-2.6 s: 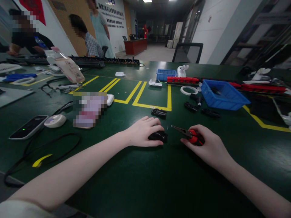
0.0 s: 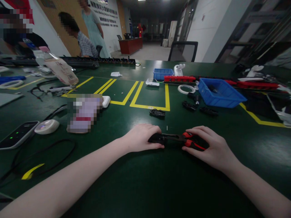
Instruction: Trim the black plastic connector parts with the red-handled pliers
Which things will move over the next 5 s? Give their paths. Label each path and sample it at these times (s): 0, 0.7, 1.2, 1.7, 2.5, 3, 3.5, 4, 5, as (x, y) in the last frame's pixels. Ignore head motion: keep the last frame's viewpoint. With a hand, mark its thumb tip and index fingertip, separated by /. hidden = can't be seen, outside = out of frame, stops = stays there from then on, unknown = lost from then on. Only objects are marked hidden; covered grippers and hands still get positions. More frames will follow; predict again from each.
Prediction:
black plastic connector part: (157, 139) (156, 138) (157, 137) (161, 129) (162, 136) (162, 136) (162, 137) stops
left hand: (163, 148)/(159, 137) (164, 149)/(161, 136) (166, 146)/(162, 134) (161, 137)/(161, 121) (166, 144)/(169, 129) (166, 144)/(169, 130) (166, 145)/(169, 131) (168, 146)/(167, 134) (167, 147)/(169, 133)

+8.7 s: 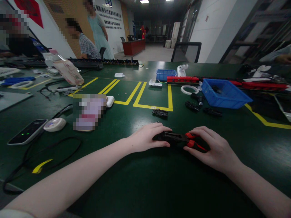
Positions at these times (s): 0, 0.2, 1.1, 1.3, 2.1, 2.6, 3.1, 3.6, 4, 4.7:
right hand: (187, 147)/(188, 135) (188, 147)/(187, 134) (188, 146)/(188, 135) (188, 146)/(188, 134) (186, 148)/(186, 138) (186, 149)/(186, 138) stops

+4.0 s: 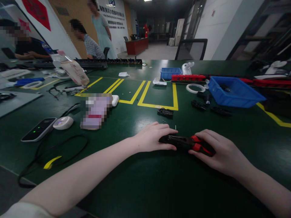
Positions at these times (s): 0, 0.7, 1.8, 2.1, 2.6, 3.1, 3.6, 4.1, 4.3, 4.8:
red-handled pliers: (194, 144) (193, 144) (192, 143) (191, 143) (191, 144) (192, 144) (194, 140) (193, 138) (194, 139) (197, 137)
left hand: (176, 151)/(178, 134) (175, 150)/(175, 135) (175, 150)/(178, 134) (176, 151)/(178, 134) (175, 150)/(177, 135) (176, 151)/(178, 136) (177, 138)/(181, 125) (186, 160)/(177, 122) (184, 157)/(178, 128) (182, 153)/(175, 128)
right hand: (192, 151)/(193, 140) (192, 151)/(192, 140) (190, 150)/(191, 139) (190, 150)/(190, 139) (190, 151)/(191, 139) (191, 150)/(191, 139) (193, 148)/(193, 137) (191, 145)/(193, 135) (191, 146)/(193, 136) (194, 144)/(196, 132)

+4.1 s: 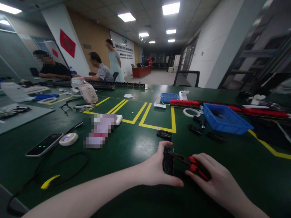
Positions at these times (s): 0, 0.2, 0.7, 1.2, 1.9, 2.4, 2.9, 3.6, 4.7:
red-handled pliers: (191, 163) (191, 165) (194, 163) (191, 165) (192, 166) (192, 167) (193, 168) (192, 159) (189, 154)
left hand: (183, 188)/(174, 145) (181, 184)/(175, 151) (180, 180)/(173, 152) (180, 184)/(172, 158) (180, 188)/(174, 155) (181, 189)/(173, 158) (179, 190)/(175, 155) (177, 176)/(175, 148) (162, 168)/(172, 148)
right hand: (189, 172)/(190, 160) (189, 173)/(190, 161) (191, 170)/(193, 158) (189, 173)/(191, 161) (190, 177)/(191, 163) (194, 177)/(191, 164) (195, 175)/(193, 168) (194, 162)/(189, 152) (190, 155)/(182, 148)

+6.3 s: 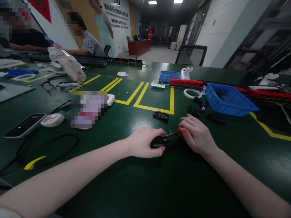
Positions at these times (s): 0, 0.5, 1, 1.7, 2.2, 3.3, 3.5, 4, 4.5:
left hand: (164, 150)/(166, 140) (165, 149)/(168, 138) (165, 148)/(168, 137) (166, 148)/(169, 136) (167, 148)/(168, 135) (169, 151)/(159, 141) (169, 151)/(160, 141) (169, 147)/(160, 140) (169, 148)/(161, 138)

